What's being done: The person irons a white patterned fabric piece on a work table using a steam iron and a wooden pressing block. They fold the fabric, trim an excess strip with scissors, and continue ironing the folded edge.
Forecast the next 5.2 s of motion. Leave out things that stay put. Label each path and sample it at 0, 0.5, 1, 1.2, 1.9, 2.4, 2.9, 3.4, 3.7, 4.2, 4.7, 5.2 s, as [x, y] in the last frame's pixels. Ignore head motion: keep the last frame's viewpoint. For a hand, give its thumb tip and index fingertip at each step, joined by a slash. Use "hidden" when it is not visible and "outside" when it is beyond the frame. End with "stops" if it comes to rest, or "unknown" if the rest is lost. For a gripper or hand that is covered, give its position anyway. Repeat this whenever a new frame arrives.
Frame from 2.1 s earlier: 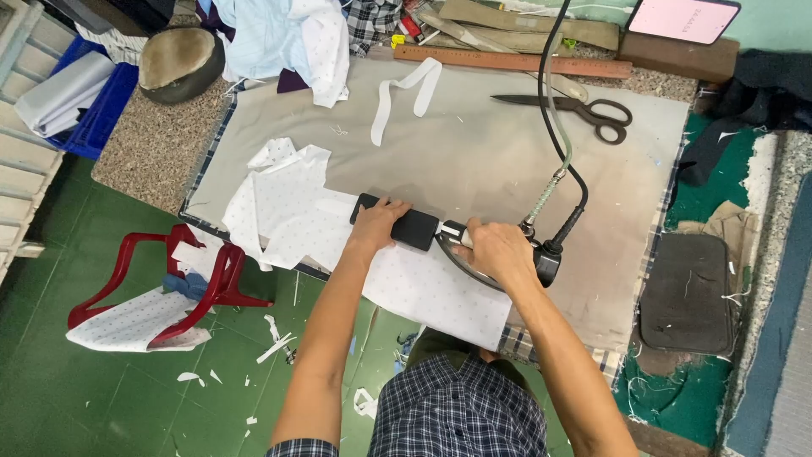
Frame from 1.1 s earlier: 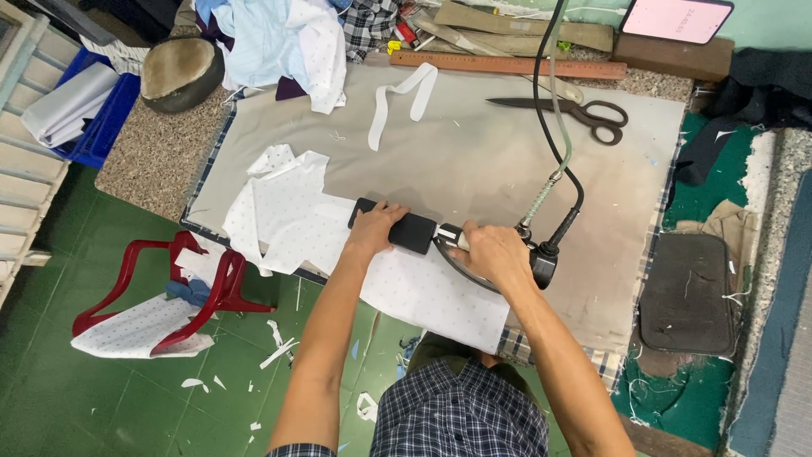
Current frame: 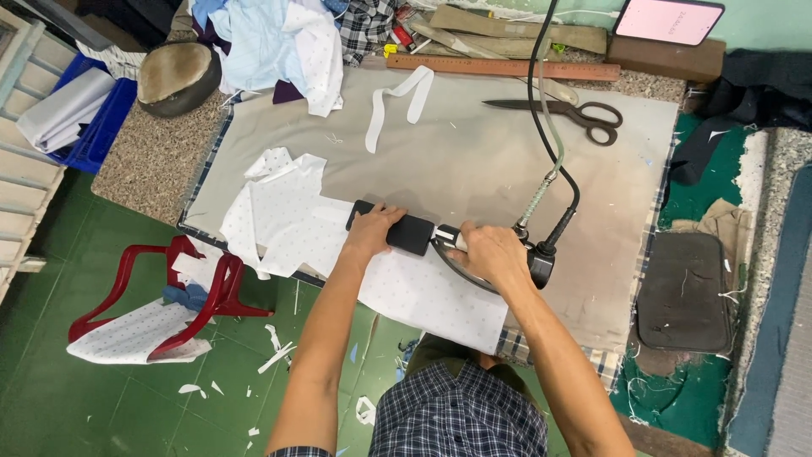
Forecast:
steam iron: [490, 260] [491, 260] [489, 260] [489, 260] [491, 258] [489, 256] [462, 240] [449, 241] [487, 255] [506, 265] [497, 259] [499, 261]
dark wooden pressing block: [390, 227] [390, 227] [390, 228] [390, 228] [390, 227] [336, 210] [335, 207] [331, 208] [333, 213] [333, 213] [334, 209] [318, 227]
left hand: [387, 251]/[406, 211] [388, 251]/[407, 211] [387, 251]/[407, 211] [387, 251]/[407, 212] [387, 249]/[406, 210] [341, 233]/[349, 193] [341, 231]/[350, 191] [363, 234]/[356, 200] [425, 288]/[416, 279] [461, 296]/[458, 289] [359, 232]/[359, 186] [349, 230]/[296, 218]
right hand: [452, 256]/[470, 243] [452, 257]/[470, 245] [453, 257]/[471, 244] [453, 257]/[471, 244] [452, 258]/[463, 228] [553, 280]/[504, 241] [434, 239]/[460, 231] [421, 238]/[441, 226] [458, 247]/[474, 235] [470, 256]/[480, 239] [471, 255]/[492, 251] [473, 257]/[494, 249]

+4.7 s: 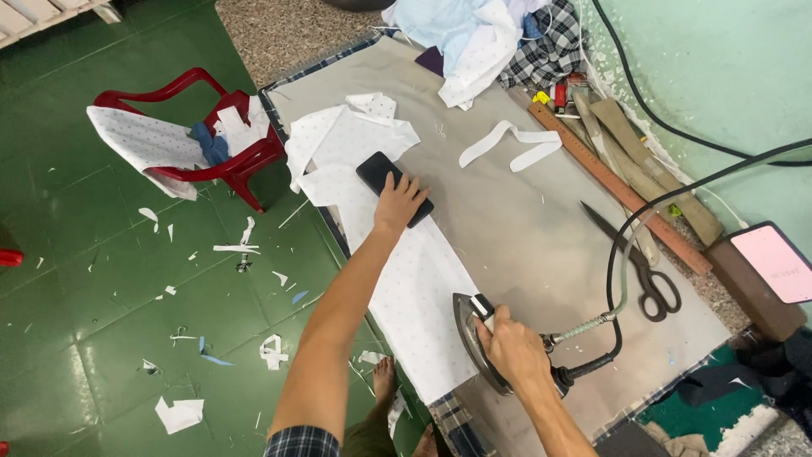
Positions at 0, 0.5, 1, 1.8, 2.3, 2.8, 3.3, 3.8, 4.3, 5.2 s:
steam iron: [495, 343] [496, 347] [497, 353] [466, 297] [445, 269] [439, 262] [443, 261] [430, 236] [418, 215] [422, 225]
dark wooden pressing block: [395, 189] [380, 200] [365, 411] [482, 413] [500, 364] [491, 360] [494, 357] [473, 326] [492, 350] [480, 328]
left hand: [397, 221]/[428, 187] [400, 222]/[367, 177] [325, 396]/[365, 373] [500, 452]/[520, 409] [494, 385]/[542, 386] [492, 414]/[525, 381] [499, 408]/[531, 376] [475, 342]/[476, 317] [490, 398]/[514, 346] [470, 336]/[500, 329]
right hand: [476, 321]/[495, 332] [479, 326]/[499, 333] [477, 326]/[499, 334] [448, 272]/[474, 279] [430, 245]/[456, 251] [431, 244]/[450, 245] [426, 244]/[450, 239] [419, 222]/[444, 225] [407, 200]/[432, 202] [409, 207]/[435, 213]

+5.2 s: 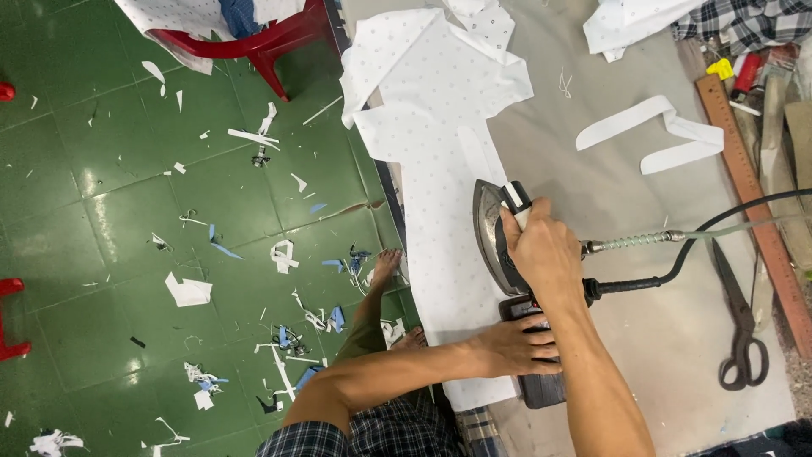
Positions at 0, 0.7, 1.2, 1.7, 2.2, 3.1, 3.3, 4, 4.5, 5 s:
steam iron: [513, 237] [490, 170] [475, 136] [466, 110] [459, 93] [469, 121] [474, 144] [471, 141] [467, 125] [464, 120]
left hand: [520, 362]/[560, 368] [448, 181]/[429, 136] [441, 174]/[416, 128] [439, 170]/[414, 126] [437, 168]/[413, 125] [435, 168]/[412, 126] [436, 169]/[414, 127] [438, 170]/[413, 127] [438, 168]/[411, 124] [447, 186]/[427, 141]
right hand: [503, 210]/[534, 225] [481, 141]/[511, 151] [467, 107]/[500, 112] [459, 77]/[491, 79] [453, 58]/[486, 58] [461, 83]/[492, 88] [468, 107]/[501, 113] [465, 103]/[495, 113] [461, 91]/[493, 96] [458, 86]/[491, 91]

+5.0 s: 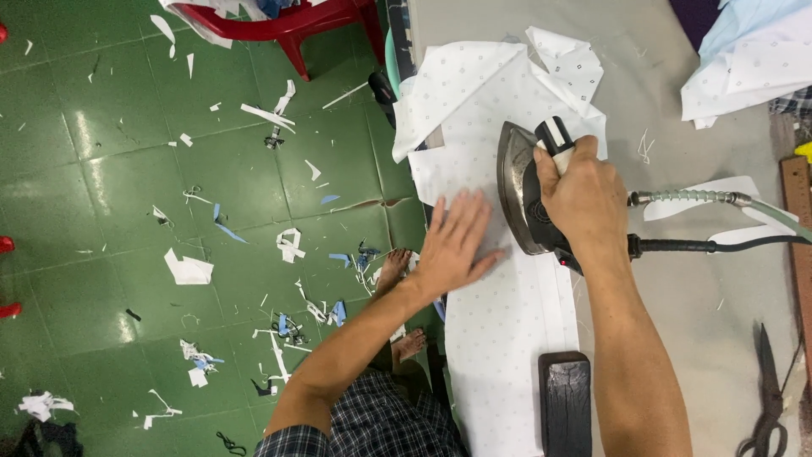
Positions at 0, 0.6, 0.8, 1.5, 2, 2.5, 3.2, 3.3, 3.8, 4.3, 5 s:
steam iron: [540, 189] [544, 196] [544, 194] [560, 302] [584, 437] outside [560, 289] [562, 307] [563, 439] outside outside
dark wooden pressing block: [565, 406] [545, 402] [531, 393] [485, 175] [549, 280] [539, 231] [541, 153] [540, 180] [564, 336] [567, 341] [590, 446]
left hand: [506, 251]/[494, 203] outside/[589, 453] outside/[588, 444] [505, 223]/[539, 184] [536, 325]/[587, 318] [519, 261]/[575, 255] [525, 177]/[576, 179] [523, 203]/[569, 208] [543, 357]/[582, 371] [543, 363]/[583, 378] outside
right hand: [542, 154]/[576, 161] [541, 159]/[571, 167] [549, 158]/[573, 157] [569, 286]/[589, 297] [607, 449]/[614, 453] outside [595, 258]/[598, 281] [607, 281]/[606, 303] outside outside outside

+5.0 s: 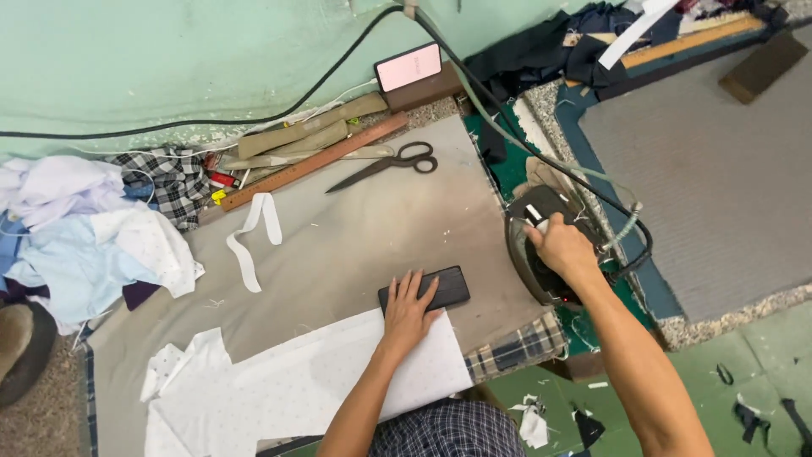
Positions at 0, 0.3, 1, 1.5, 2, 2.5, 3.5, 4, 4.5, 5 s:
steam iron: [548, 251] [554, 233] stops
dark wooden pressing block: [424, 293] [443, 262] [412, 231] stops
long white fabric strip: [244, 230] [244, 230] [244, 230] [244, 230] [247, 260] [305, 303] [361, 363] [332, 342] [325, 348] [318, 405]
left hand: [440, 309]/[438, 279] [461, 275]/[456, 247] [381, 299]/[357, 276] [259, 370]/[228, 365] [262, 373]/[229, 367] [322, 358]/[343, 346] [280, 406]/[266, 423] [266, 391]/[263, 399] [281, 399]/[286, 396] [260, 407]/[246, 416]
right hand: [524, 231]/[550, 234] [539, 207]/[568, 209] [447, 286]/[451, 250] [266, 296]/[271, 274] [258, 318]/[276, 321] [343, 373]/[354, 388] [462, 314]/[441, 315] [443, 386]/[447, 353] unknown

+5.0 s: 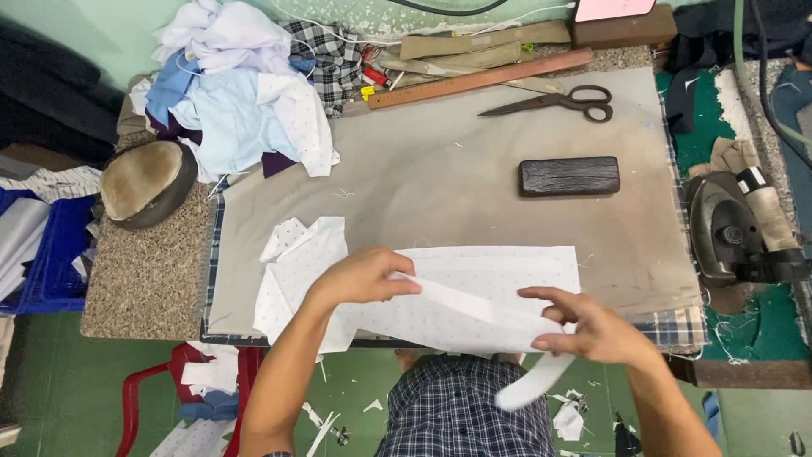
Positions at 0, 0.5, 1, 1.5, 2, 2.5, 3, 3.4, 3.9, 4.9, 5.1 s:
long white fabric strip: [476, 306] [472, 260] [459, 263] [458, 256] [465, 262] [464, 262] [468, 274] [465, 212] [464, 211] [464, 213] [460, 208]
large dark tailor's scissors: [557, 100] [557, 100] [557, 100] [557, 100] [557, 100] [557, 100] [557, 100] [557, 100] [558, 106] [575, 315] [577, 319]
left hand: [419, 288]/[402, 293] [371, 256]/[371, 258] [347, 260]/[349, 263] [348, 258]/[352, 252] [365, 264]/[365, 260] [363, 266]/[361, 259] [448, 295]/[449, 253] [478, 308]/[462, 314] [511, 273]/[517, 274] [474, 234]/[461, 204] [474, 231]/[459, 200]
right hand: [538, 345]/[518, 294] [568, 282]/[569, 270] [593, 261]/[584, 271] [574, 266]/[569, 261] [555, 267]/[561, 256] [556, 270]/[561, 260] [527, 283]/[506, 271] [475, 105]/[473, 87] [606, 124]/[589, 105] [593, 350]/[593, 348] [602, 346]/[594, 358]

